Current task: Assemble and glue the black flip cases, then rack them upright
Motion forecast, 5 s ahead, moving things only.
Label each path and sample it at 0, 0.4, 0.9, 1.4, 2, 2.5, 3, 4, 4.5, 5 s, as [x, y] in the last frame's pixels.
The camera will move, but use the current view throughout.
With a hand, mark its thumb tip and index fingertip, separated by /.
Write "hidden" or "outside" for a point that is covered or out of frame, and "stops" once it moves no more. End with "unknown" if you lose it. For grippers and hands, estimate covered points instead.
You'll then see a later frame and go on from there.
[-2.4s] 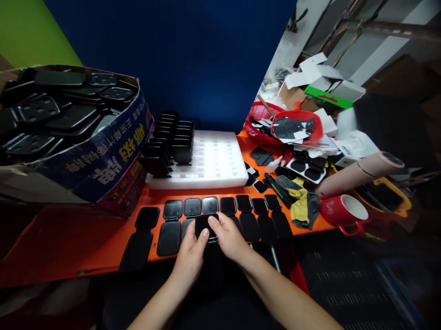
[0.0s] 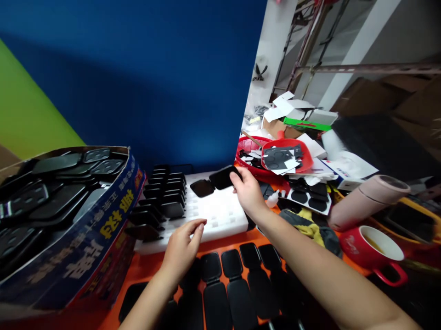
black flip case: [216, 181] [186, 161] [178, 162] [176, 169] hidden hidden hidden hidden hidden hidden
black flip case: [191, 291] [191, 291] [191, 291] [191, 291] [191, 291] [184, 283] [184, 215] [177, 173] hidden hidden
black flip case: [132, 303] [132, 303] [132, 303] [132, 303] [132, 303] [132, 303] [132, 303] [132, 303] [132, 303] [126, 323]
left hand: [205, 226]/[208, 221] [208, 220]/[213, 209] [207, 220]/[212, 208] [206, 218]/[211, 209] [185, 327]/[188, 305] outside/[166, 297] [172, 235]/[173, 220] unknown
right hand: [231, 174]/[228, 171] [185, 154]/[181, 152] [177, 155]/[173, 154] [175, 165]/[172, 166] [204, 258]/[203, 261] [187, 257]/[191, 262] [197, 207]/[190, 206] [182, 172]/[179, 170] [189, 246]/[191, 256] outside

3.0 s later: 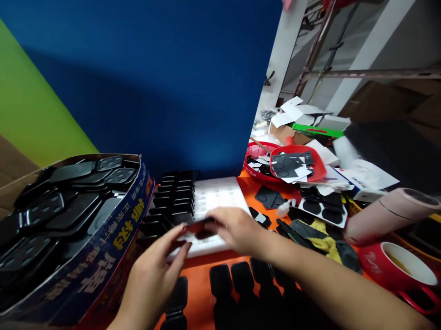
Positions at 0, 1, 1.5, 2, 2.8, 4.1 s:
black flip case: [198, 228] [186, 180] hidden hidden hidden hidden
black flip case: outside outside outside outside [179, 228] hidden
black flip case: [176, 303] [176, 303] [176, 303] [176, 303] [176, 303] [188, 243]
right hand: [210, 220]/[202, 218] [190, 179]/[188, 177] [201, 259]/[202, 270] outside [186, 225]/[183, 221] [188, 254]/[184, 253]

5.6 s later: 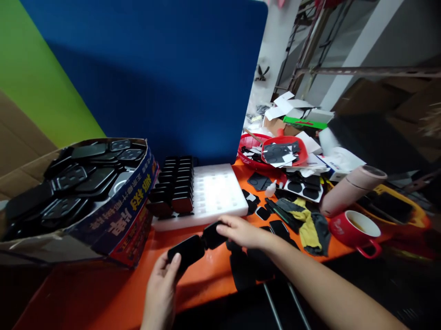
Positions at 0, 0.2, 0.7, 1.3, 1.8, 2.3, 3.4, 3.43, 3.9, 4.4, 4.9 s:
black flip case: [198, 245] [200, 248] [211, 156] [199, 161] [200, 160] [200, 160] hidden hidden hidden hidden hidden
black flip case: [240, 263] [240, 263] [240, 263] [240, 263] [240, 263] [240, 263] [202, 161] [201, 161] [199, 165] stops
black flip case: [260, 264] [260, 264] [260, 264] [260, 264] [260, 264] [260, 264] [260, 264] [260, 264] [260, 264] [256, 247] [242, 217]
left hand: [181, 257]/[182, 254] [190, 253]/[189, 246] [212, 232]/[215, 214] [208, 232]/[215, 216] [206, 232]/[212, 214] [208, 232]/[213, 217] [204, 232]/[213, 215] [204, 232]/[213, 215] [204, 232]/[213, 215] [211, 232]/[215, 216] [221, 247]/[225, 229]
right hand: [216, 227]/[214, 226] [208, 251]/[200, 243] [213, 157]/[211, 156] [202, 162]/[200, 162] [226, 229]/[219, 229] [247, 281]/[229, 279] [206, 160]/[205, 160] [205, 160]/[204, 160] [205, 168]/[203, 166] [265, 270]/[249, 270] [245, 216]/[238, 215]

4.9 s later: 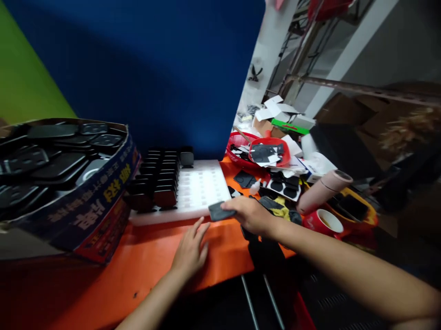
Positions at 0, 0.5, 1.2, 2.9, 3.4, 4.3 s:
black flip case: [225, 211] [182, 157] [187, 160] [187, 160] [187, 160] hidden
black flip case: [255, 249] [255, 249] [255, 249] [176, 193] [198, 203] [191, 207]
black flip case: [273, 250] [273, 250] [273, 250] hidden [203, 163] [183, 159]
left hand: [203, 241]/[208, 223] [195, 228]/[204, 210] [198, 226]/[204, 210] [185, 189]/[182, 184] [203, 200]/[205, 201] [189, 200]/[189, 198]
right hand: [228, 210]/[221, 209] [188, 157]/[188, 159] [218, 188]/[215, 186] unknown

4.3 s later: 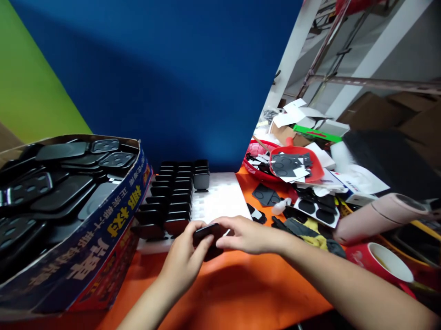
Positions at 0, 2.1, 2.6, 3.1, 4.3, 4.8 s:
black flip case: [209, 238] [202, 188] stops
black flip case: hidden hidden hidden [213, 322] outside [253, 299]
black flip case: hidden hidden hidden hidden [182, 318] [199, 299]
left hand: [209, 235]/[208, 231] [92, 181]/[91, 147] [108, 155]/[110, 141] [174, 321]/[205, 279] outside outside/[191, 306]

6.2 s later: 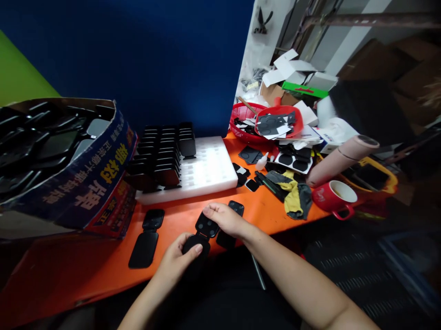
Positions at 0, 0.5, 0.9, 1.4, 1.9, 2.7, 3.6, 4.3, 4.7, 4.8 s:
black flip case: [200, 241] [215, 246] [216, 249] [206, 248] [200, 249] [197, 251] [189, 256] [186, 263] stops
left hand: [202, 245]/[196, 245] [219, 248]/[220, 239] [221, 265]/[225, 248] [205, 274]/[203, 236] [201, 273]/[199, 239] [194, 267]/[198, 243] [190, 267]/[193, 244] [190, 267]/[195, 249] [187, 268]/[190, 246] [187, 272]/[191, 248]
right hand: [204, 206]/[204, 219] [266, 238]/[264, 248] [259, 254]/[254, 256] [210, 251]/[211, 255] [198, 259]/[206, 263] [199, 254]/[198, 263] [192, 254]/[191, 264] [190, 255]/[190, 271] [188, 260]/[190, 274] [190, 259]/[189, 270]

